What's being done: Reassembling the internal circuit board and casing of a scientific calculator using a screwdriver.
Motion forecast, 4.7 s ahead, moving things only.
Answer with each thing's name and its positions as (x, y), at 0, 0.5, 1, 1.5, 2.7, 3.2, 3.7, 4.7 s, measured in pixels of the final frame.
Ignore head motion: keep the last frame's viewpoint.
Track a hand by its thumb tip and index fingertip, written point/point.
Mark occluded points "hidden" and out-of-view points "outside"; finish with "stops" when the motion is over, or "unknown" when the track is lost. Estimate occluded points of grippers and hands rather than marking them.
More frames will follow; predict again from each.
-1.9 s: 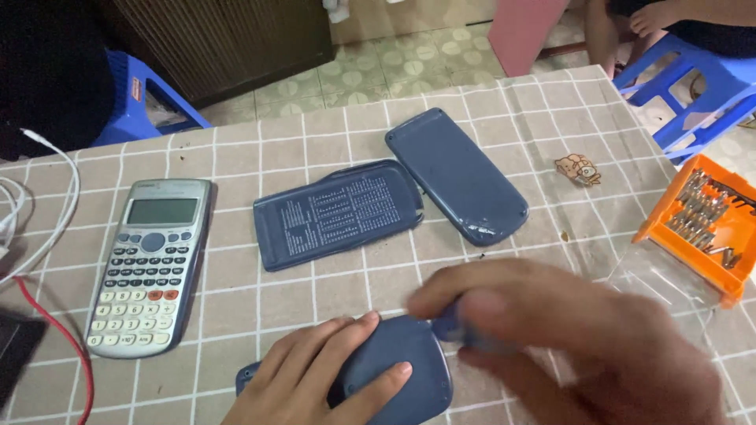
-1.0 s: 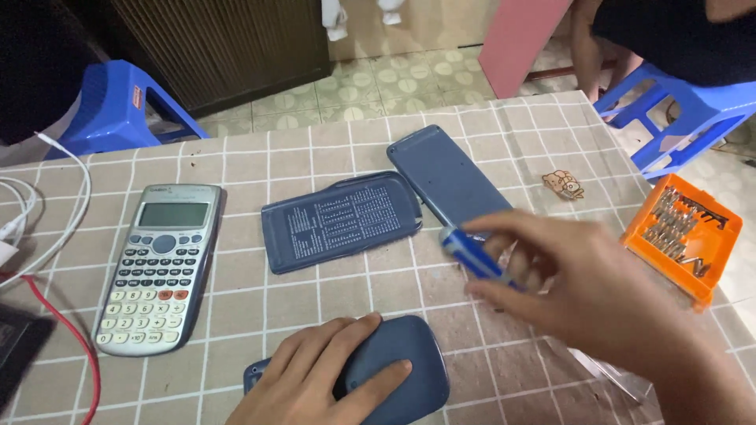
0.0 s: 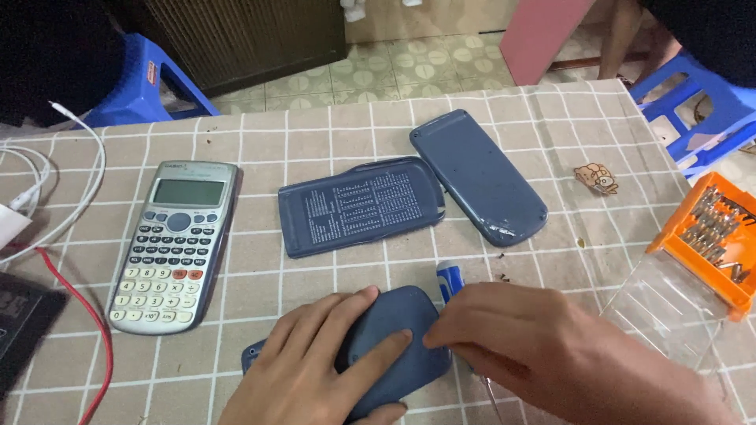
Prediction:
blue and grey screwdriver: (452, 289) (452, 289) (452, 289) (462, 313) (556, 261) (554, 294) (552, 311) (549, 338)
right hand: (452, 349)/(431, 342) (433, 405)/(402, 338) (447, 360)/(403, 336) (460, 334)/(446, 261) (554, 291)/(547, 209) (543, 315)/(539, 230) unknown

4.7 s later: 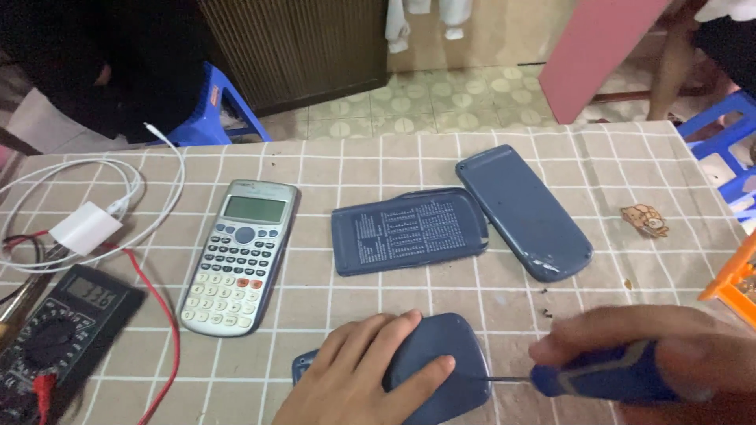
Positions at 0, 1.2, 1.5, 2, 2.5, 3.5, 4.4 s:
blue and grey screwdriver: (597, 375) (614, 420) (611, 402) (610, 380) (607, 393) (597, 399) (596, 402)
left hand: (445, 415)/(456, 350) outside/(449, 358) stops
right hand: (670, 354)/(576, 324) (643, 424)/(595, 373) (675, 375)/(555, 359) (620, 424)/(627, 352) (629, 395)/(591, 359) (641, 411)/(577, 367) (651, 416)/(604, 374)

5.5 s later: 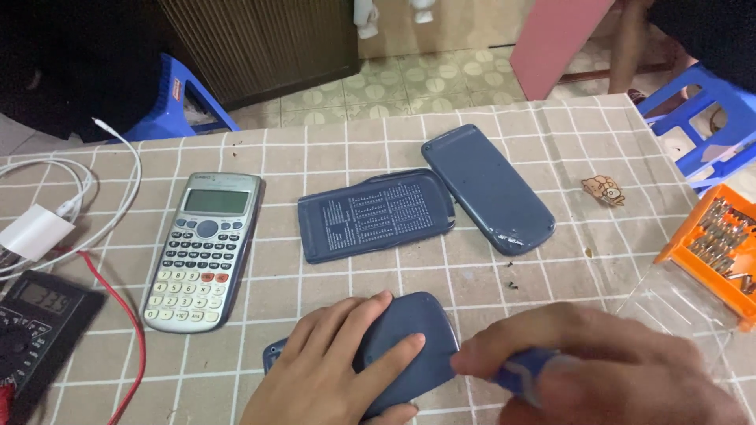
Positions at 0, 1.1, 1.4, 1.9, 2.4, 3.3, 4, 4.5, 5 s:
blue and grey screwdriver: (529, 373) (478, 278) stops
calculator with dark blue back casing: (371, 357) (390, 357) (405, 372) (394, 375) (397, 391) (392, 377) (392, 383) stops
left hand: (419, 406)/(419, 340) (388, 389)/(405, 334) (408, 407)/(408, 340) (402, 406)/(382, 325) outside/(398, 322) (417, 404)/(391, 302) outside/(393, 303) (394, 391)/(390, 303) (386, 386)/(389, 302)
right hand: (506, 424)/(531, 363) (533, 291)/(510, 278) (528, 281)/(500, 272) (460, 331)/(440, 333) (410, 357)/(389, 339) (416, 348)/(381, 329) (427, 349)/(398, 332) (412, 351)/(388, 333) (414, 355)/(396, 342)

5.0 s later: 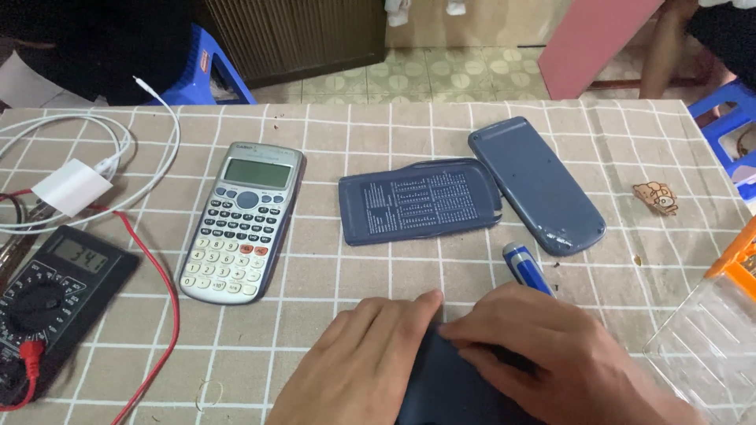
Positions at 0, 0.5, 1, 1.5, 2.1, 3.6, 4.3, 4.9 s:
blue and grey screwdriver: (528, 272) (544, 298) (558, 284) (673, 261) (599, 291) (609, 310) (615, 313) (603, 314)
calculator with dark blue back casing: (437, 378) (454, 376) stops
left hand: (428, 376)/(436, 291) (448, 418)/(452, 341) outside/(459, 349) outside/(446, 329) outside/(461, 330) (451, 421)/(470, 329) (435, 399)/(467, 329) (451, 419)/(467, 328)
right hand: (463, 347)/(444, 332) (537, 293)/(535, 261) (540, 295)/(540, 273) (632, 282)/(638, 234) (545, 327)/(534, 290) (528, 340)/(538, 293) (528, 341)/(543, 295) (511, 348)/(536, 294)

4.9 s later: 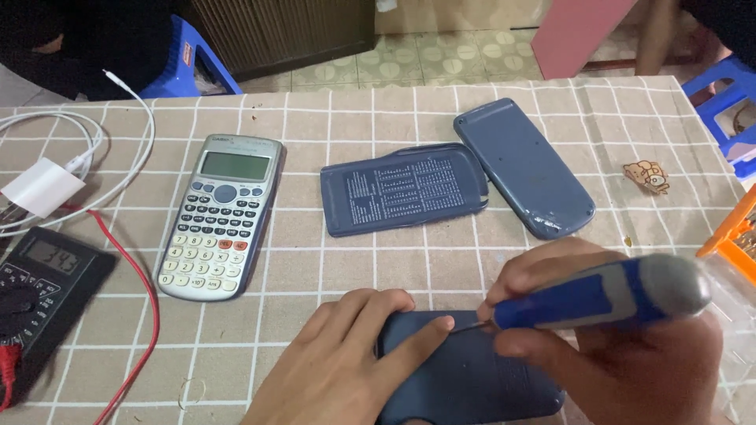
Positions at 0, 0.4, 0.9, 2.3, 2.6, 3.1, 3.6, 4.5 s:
blue and grey screwdriver: (585, 300) (570, 350) (581, 330) (557, 354) (561, 351) (531, 356) (555, 361) (552, 375)
calculator with dark blue back casing: (443, 366) (437, 368) (436, 368) (435, 350) (439, 348) (432, 362) (432, 366) (424, 368)
left hand: (438, 411)/(452, 319) (445, 423)/(438, 310) (431, 422)/(426, 310) (437, 395)/(423, 309) (439, 398)/(425, 307) (438, 422)/(425, 310) (397, 388)/(421, 310) (406, 392)/(418, 312)
right hand: (492, 338)/(517, 281) (650, 296)/(500, 310) (529, 341)/(557, 281) (615, 314)/(514, 306) (616, 368)/(570, 306) (586, 423)/(556, 372) (584, 394)/(546, 326) (605, 405)/(580, 317)

